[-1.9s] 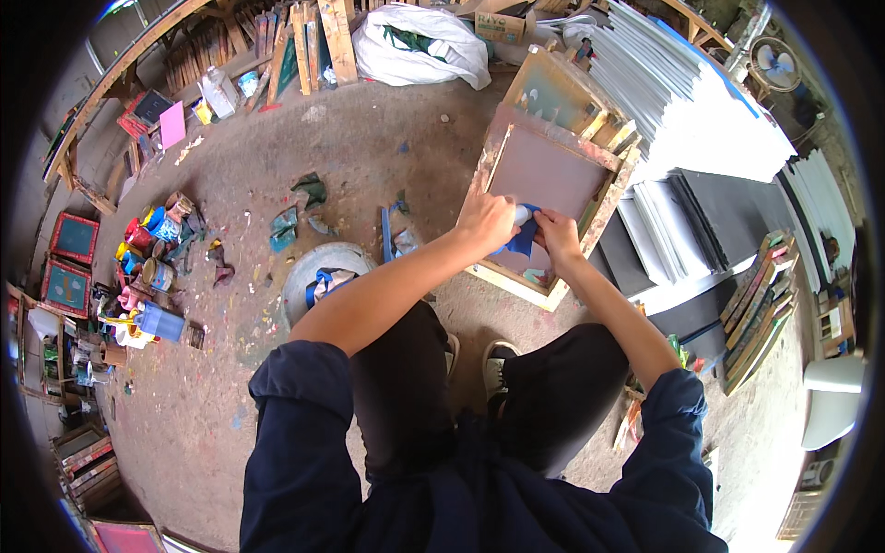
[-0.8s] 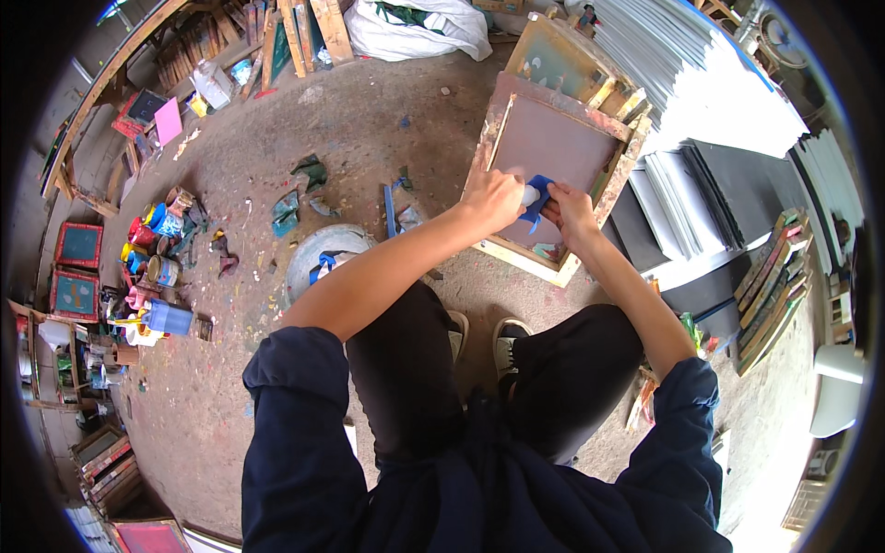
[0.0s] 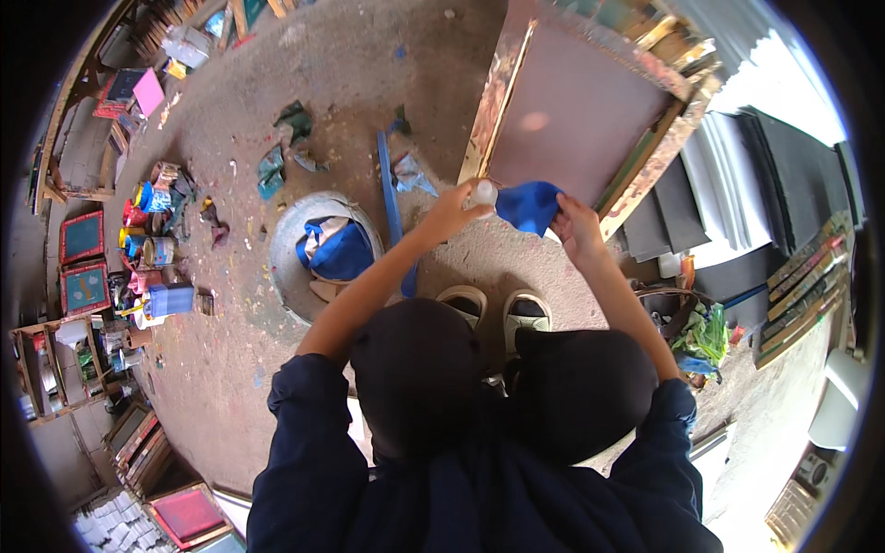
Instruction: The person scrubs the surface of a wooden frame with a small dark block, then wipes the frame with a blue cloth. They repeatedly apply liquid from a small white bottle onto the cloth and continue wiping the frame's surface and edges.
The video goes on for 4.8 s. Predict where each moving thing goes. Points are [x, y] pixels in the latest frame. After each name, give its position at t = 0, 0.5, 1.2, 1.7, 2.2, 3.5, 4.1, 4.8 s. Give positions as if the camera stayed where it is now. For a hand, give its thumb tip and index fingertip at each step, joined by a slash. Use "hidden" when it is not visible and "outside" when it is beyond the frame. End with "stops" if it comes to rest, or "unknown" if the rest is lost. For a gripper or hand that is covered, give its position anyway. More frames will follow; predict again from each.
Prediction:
small blue wiping cloth: [528, 206] [588, 171] [608, 96] [602, 100] [563, 87] [575, 121] [597, 89] [582, 77]
small white bottle: [481, 196] [475, 223] stops
left hand: [494, 211]/[487, 189] [476, 214]/[474, 183] [505, 112]/[491, 85] [513, 111]/[492, 81] [511, 113]/[493, 84] [504, 119]/[482, 94] stops
right hand: [558, 193]/[549, 192] [614, 170]/[612, 166] [583, 121]/[580, 91] [577, 123]/[582, 88] [557, 107]/[547, 82] [578, 131]/[569, 103] [583, 107]/[574, 80] [559, 101]/[553, 75]

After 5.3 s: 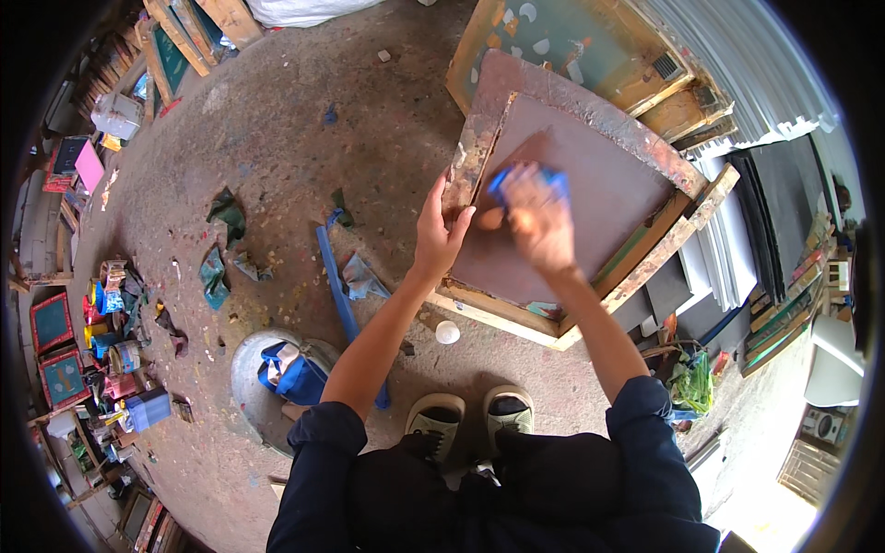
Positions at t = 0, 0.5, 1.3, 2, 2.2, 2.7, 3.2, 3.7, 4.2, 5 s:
small blue wiping cloth: [528, 185] [555, 191] [551, 226] [588, 202] [573, 216] [574, 212] [543, 206] [518, 189] [517, 217] [500, 202]
left hand: [472, 210]/[446, 176] [470, 210]/[443, 174] [467, 209]/[441, 173] [459, 212]/[432, 175] [461, 209]/[435, 173] [464, 212]/[438, 175] [463, 210]/[434, 174] [469, 209]/[448, 172] [470, 207]/[450, 171] [465, 191]/[455, 172]
right hand: [526, 220]/[515, 186] [551, 218]/[541, 186] [551, 249]/[534, 227] [572, 225]/[575, 189] [570, 238]/[563, 204] [570, 236]/[561, 205] [538, 233]/[526, 202] [528, 213]/[505, 186] [541, 227]/[516, 206] [510, 221]/[486, 197]

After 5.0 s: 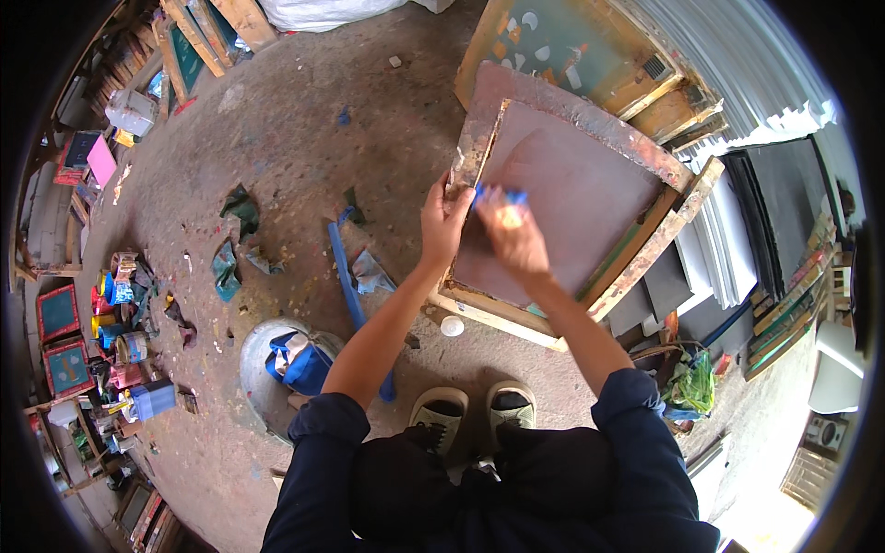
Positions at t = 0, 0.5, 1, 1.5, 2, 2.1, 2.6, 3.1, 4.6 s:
small blue wiping cloth: [501, 202] [529, 132] [534, 160] [559, 154] [530, 156] [527, 176] [583, 178] [542, 187] [564, 269]
left hand: [467, 190]/[458, 173] [452, 187]/[448, 173] [450, 187]/[443, 174] [446, 190]/[447, 176] [459, 196]/[447, 176] [461, 194]/[450, 176] [469, 210]/[448, 179] [460, 209]/[428, 179] [434, 243]/[426, 213]
right hand: [510, 220]/[487, 196] [523, 162]/[517, 123] [532, 189]/[519, 152] [538, 180]/[548, 145] [526, 188]/[513, 158] [521, 204]/[513, 173] [563, 207]/[570, 172] [524, 209]/[534, 175] [578, 267]/[568, 246]

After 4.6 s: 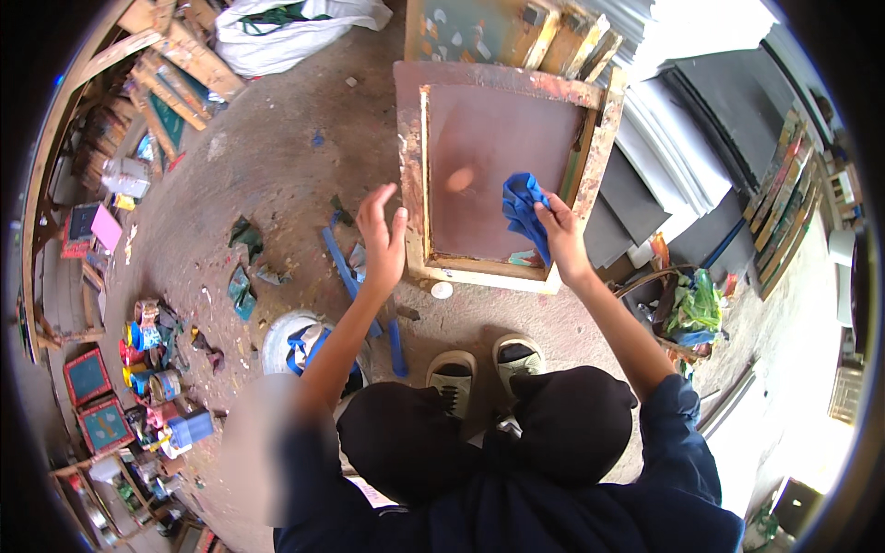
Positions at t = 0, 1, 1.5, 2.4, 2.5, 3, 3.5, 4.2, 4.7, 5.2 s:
small blue wiping cloth: [526, 210] [483, 253] [503, 261] [485, 256] [487, 257] [489, 261] [521, 212] [489, 205] [496, 193] [477, 218]
small white bottle: [441, 290] [441, 290] [441, 290] [468, 273] [470, 274] [467, 273] [447, 295] [448, 300] [443, 306] [428, 306]
left hand: [404, 211]/[393, 189] [450, 234]/[453, 215] [458, 304]/[439, 276] [470, 288]/[461, 273] [472, 289]/[464, 273] [469, 290]/[461, 272] [456, 305]/[446, 286] [457, 310]/[449, 290] [450, 312]/[446, 295] [442, 302]/[433, 284]
right hand: [536, 204]/[525, 189] [526, 214]/[498, 216] [499, 261]/[505, 253] [492, 261]/[496, 258] [494, 261]/[497, 258] [495, 264]/[499, 264] [527, 204]/[537, 202] [500, 208]/[484, 192] [486, 230]/[477, 198] [501, 224]/[473, 216]

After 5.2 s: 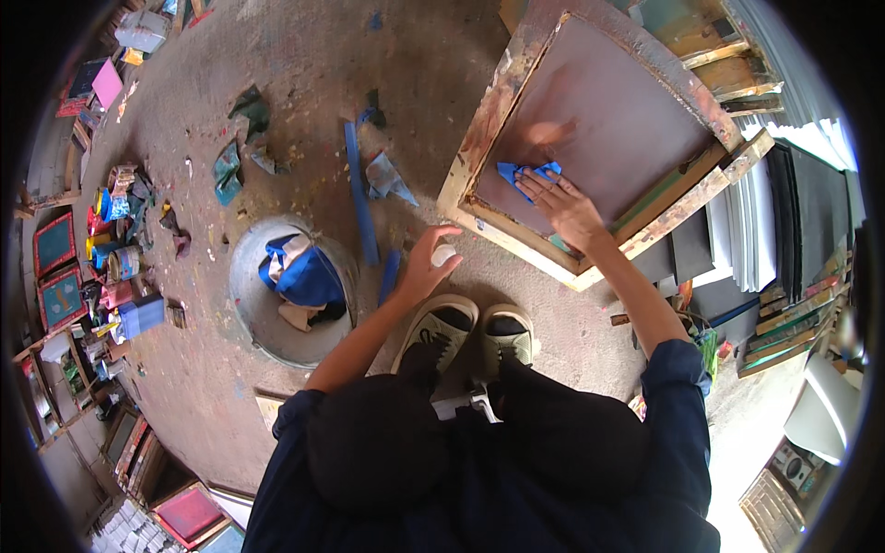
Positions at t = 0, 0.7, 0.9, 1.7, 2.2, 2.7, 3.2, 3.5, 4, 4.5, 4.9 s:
small blue wiping cloth: [530, 177] [537, 133] [513, 200] [578, 171] [546, 213] [563, 205] [543, 202] [599, 162] [552, 146] [512, 173] [536, 145]
left hand: [460, 255]/[455, 231] [460, 199]/[453, 160] [466, 199]/[460, 162] [462, 198]/[454, 165] stops
right hand: [552, 195]/[526, 174] [548, 171]/[524, 145] [542, 214]/[523, 190] [569, 212]/[552, 181] [549, 239]/[539, 213] [550, 238]/[541, 217] [545, 226]/[538, 197] [574, 191]/[580, 159] [533, 187]/[527, 155] [521, 193]/[502, 171] [546, 177]/[520, 154]

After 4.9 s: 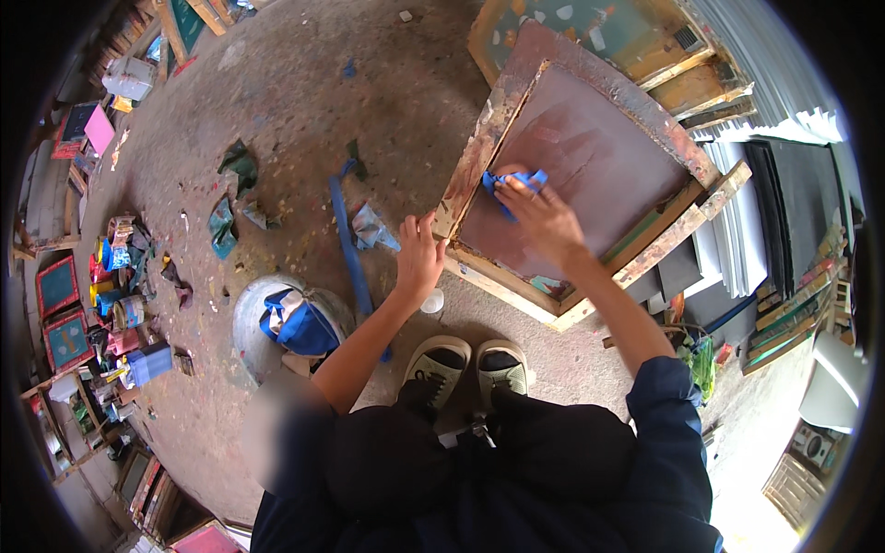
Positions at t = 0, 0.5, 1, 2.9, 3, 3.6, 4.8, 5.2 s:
small blue wiping cloth: [513, 187] [530, 169] [527, 171] [523, 270] stops
large blue fabric piece: [304, 326] [304, 326] [304, 326] [304, 326] [304, 326] [308, 327] [265, 330] [262, 330]
left hand: [443, 242]/[432, 213] [443, 242]/[434, 213] [445, 243]/[435, 214] [387, 292]/[378, 269] [368, 304]/[358, 283] [283, 371]/[254, 368] [263, 316]/[262, 316] [260, 319]/[257, 317]
right hand: [527, 214]/[500, 194] [541, 191]/[521, 164] [536, 195]/[516, 172] [515, 189]/[499, 174] [496, 180]/[479, 166] [313, 311]/[302, 300] [265, 302]/[262, 284] [265, 299]/[257, 277]

